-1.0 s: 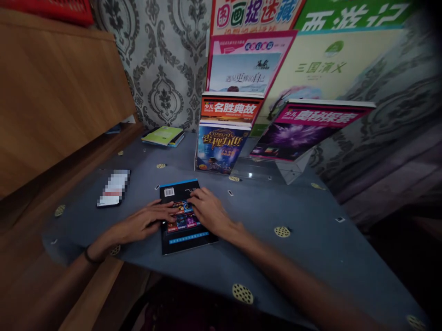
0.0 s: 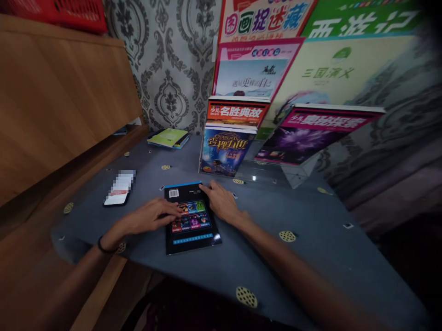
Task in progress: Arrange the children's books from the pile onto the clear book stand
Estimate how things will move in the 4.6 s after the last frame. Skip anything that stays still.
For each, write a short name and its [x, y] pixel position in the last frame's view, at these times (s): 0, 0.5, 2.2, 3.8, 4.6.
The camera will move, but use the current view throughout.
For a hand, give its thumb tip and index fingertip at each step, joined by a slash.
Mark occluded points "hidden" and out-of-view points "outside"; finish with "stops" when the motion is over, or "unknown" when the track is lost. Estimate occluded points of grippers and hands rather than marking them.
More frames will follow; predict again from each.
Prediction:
blue Earth book with black back cover: [190, 217] [189, 218] [190, 216] [200, 213] [207, 206]
left hand: [177, 217]/[185, 216] [192, 189]/[201, 184] [169, 226]/[190, 229] [182, 219]/[200, 220] [178, 208]/[181, 209]
right hand: [212, 195]/[198, 186] [212, 200]/[198, 192] [212, 260]/[203, 237] [222, 232]/[203, 219] [212, 210]/[210, 216]

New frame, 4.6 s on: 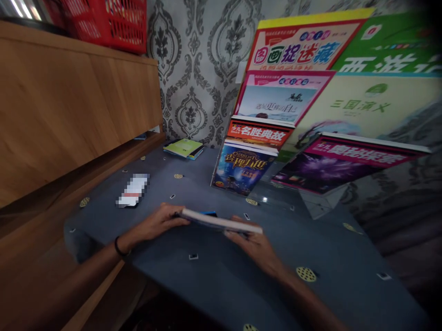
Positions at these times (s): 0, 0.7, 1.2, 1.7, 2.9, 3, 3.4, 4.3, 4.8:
blue Earth book with black back cover: [218, 223] [224, 213] [221, 210] [253, 210] [277, 224] [279, 223] [326, 219] [325, 226] [337, 203]
left hand: [188, 220]/[191, 222] [208, 207]/[206, 211] [199, 194]/[197, 194] [228, 191]/[226, 187] [257, 211]/[238, 213] [259, 210]/[238, 216] [292, 204]/[275, 212] [288, 212]/[280, 213] [298, 192]/[291, 195]
right hand: [224, 229]/[220, 234] [233, 225]/[230, 218] [243, 225]/[236, 216] [283, 223]/[274, 215] [319, 241]/[312, 257] [324, 241]/[309, 249] [375, 238]/[360, 245] [374, 249]/[355, 253] [385, 220]/[366, 222]

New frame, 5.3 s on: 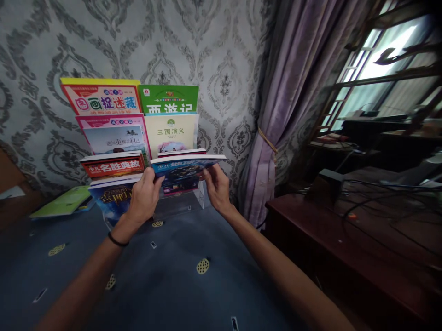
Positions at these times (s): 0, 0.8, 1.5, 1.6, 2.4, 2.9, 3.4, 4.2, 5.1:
left hand: [161, 176]/[157, 182] [164, 171]/[161, 177] [165, 172]/[163, 176] [165, 172]/[164, 176] [167, 169]/[163, 146] [165, 170]/[157, 149] [165, 172]/[158, 150] [164, 172]/[153, 147] [165, 171]/[162, 167]
right hand: [204, 170]/[201, 172] [205, 166]/[202, 165] [204, 167]/[201, 170] [204, 167]/[201, 170] [200, 165]/[197, 164] stops

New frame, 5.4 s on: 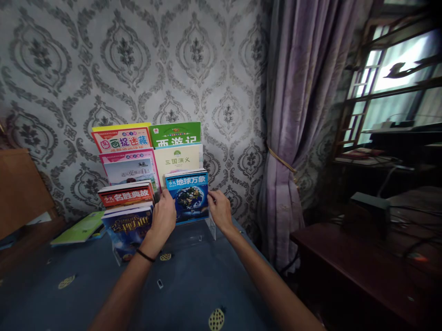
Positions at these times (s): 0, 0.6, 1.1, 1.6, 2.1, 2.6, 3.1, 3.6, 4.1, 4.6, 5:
left hand: [172, 199]/[169, 195] [169, 199]/[168, 191] [171, 199]/[169, 197] [171, 198]/[168, 193] [171, 199]/[169, 194] [169, 199]/[163, 180] [169, 200]/[163, 177] [169, 198]/[163, 177] [165, 192]/[171, 172] stops
right hand: [208, 195]/[203, 192] [207, 196]/[202, 195] [208, 196]/[202, 195] [207, 195]/[203, 190] [204, 188]/[201, 186] [204, 188]/[201, 186] [202, 184]/[201, 180] [202, 184]/[201, 181] [201, 183]/[200, 182] [201, 169]/[204, 181] [200, 172]/[202, 179]

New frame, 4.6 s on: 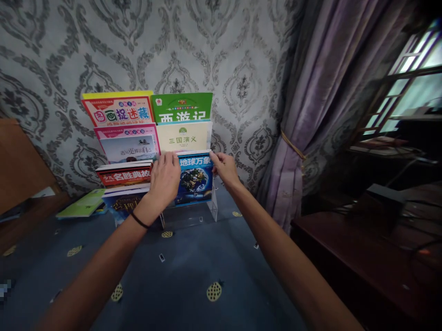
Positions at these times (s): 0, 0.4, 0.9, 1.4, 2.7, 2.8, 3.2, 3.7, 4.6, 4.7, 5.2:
left hand: [169, 171]/[176, 154] [167, 173]/[175, 154] [165, 173]/[175, 153] [104, 165]/[104, 153] [106, 169]/[114, 166] [106, 170]/[113, 171] [107, 170]/[111, 176] [107, 168]/[112, 176] [107, 168]/[113, 172] stops
right hand: [208, 150]/[211, 163] [207, 154]/[208, 162] [209, 155]/[211, 154] [202, 161]/[201, 162] [153, 171]/[151, 172] [155, 172]/[152, 172] [155, 170]/[155, 173] [154, 169]/[155, 171] [156, 171]/[155, 169] [156, 171]/[154, 172] [153, 175]/[149, 177]

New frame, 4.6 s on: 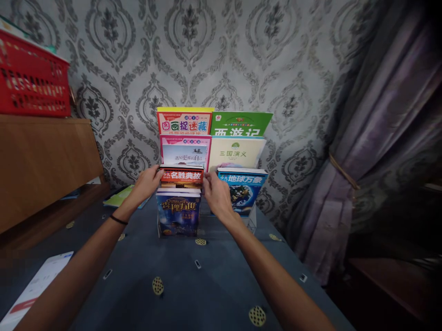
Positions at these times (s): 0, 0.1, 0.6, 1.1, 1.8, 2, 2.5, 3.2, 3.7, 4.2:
thin lime green book: [119, 197] [119, 197] [119, 197] [119, 197] [119, 197] [125, 195] [127, 195] [116, 236] [142, 303] [148, 303]
left hand: [162, 170]/[163, 174] [162, 171]/[163, 173] [162, 172]/[164, 172] [160, 172]/[163, 169] [147, 174]/[150, 170] [135, 193]/[134, 190] [126, 207]/[130, 204] [135, 245]/[137, 251] [162, 307]/[168, 300] [139, 254]/[148, 244]
right hand: [205, 179]/[202, 177] [205, 180]/[201, 180] [202, 183]/[196, 184] [200, 184]/[195, 187] [200, 186]/[197, 190] [190, 210]/[183, 212] [171, 265]/[170, 272] [170, 266]/[168, 272] [168, 271]/[164, 269] [159, 285]/[154, 274]

